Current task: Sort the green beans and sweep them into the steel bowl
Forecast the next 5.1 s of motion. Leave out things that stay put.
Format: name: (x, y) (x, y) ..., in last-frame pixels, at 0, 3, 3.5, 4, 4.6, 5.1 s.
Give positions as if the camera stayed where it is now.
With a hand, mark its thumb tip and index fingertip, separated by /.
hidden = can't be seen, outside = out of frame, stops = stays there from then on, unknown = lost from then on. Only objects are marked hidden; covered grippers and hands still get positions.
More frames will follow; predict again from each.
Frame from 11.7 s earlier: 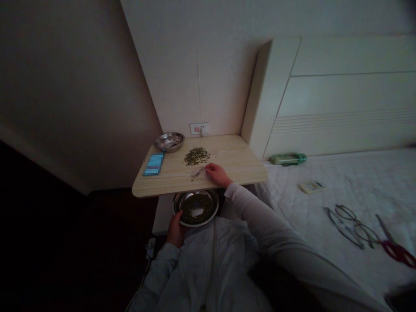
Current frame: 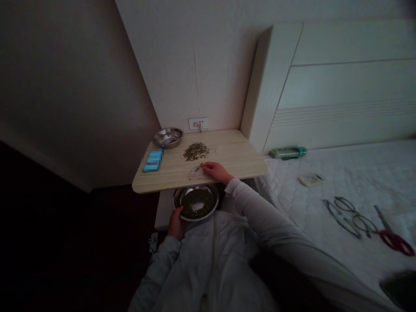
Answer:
steel bowl with green beans: (196, 201) hidden hidden (207, 227) (203, 217) (198, 208)
clear plastic scraper: (196, 172) (211, 162) stops
right hand: (203, 169)/(200, 168) (218, 161)/(215, 156) (219, 161)/(215, 156) (219, 160)/(215, 156) (219, 161)/(215, 156) (215, 163)/(212, 159)

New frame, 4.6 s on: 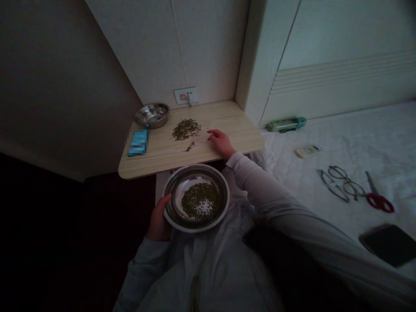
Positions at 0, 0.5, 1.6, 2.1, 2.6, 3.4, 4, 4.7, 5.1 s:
steel bowl with green beans: (196, 198) (191, 189) (196, 180) (195, 181) (194, 181) (194, 180) (194, 180) (190, 180) (190, 180)
clear plastic scraper: (202, 139) (202, 139) (204, 145) (196, 143) (193, 142) (193, 144) (191, 145) (187, 146) (186, 148)
left hand: (173, 195)/(178, 197) (179, 199)/(181, 195) (185, 188)/(187, 185) (184, 188)/(186, 186) (183, 189)/(185, 186) (183, 188)/(185, 184) (182, 188)/(184, 184) (179, 187)/(179, 183) (179, 188)/(179, 183)
right hand: (211, 137)/(207, 133) (207, 140)/(203, 136) (216, 146)/(213, 143) (208, 144)/(205, 141) (204, 140)/(200, 137) (203, 142)/(200, 141) (201, 142)/(199, 142) (197, 146)/(194, 143) (198, 147)/(194, 145)

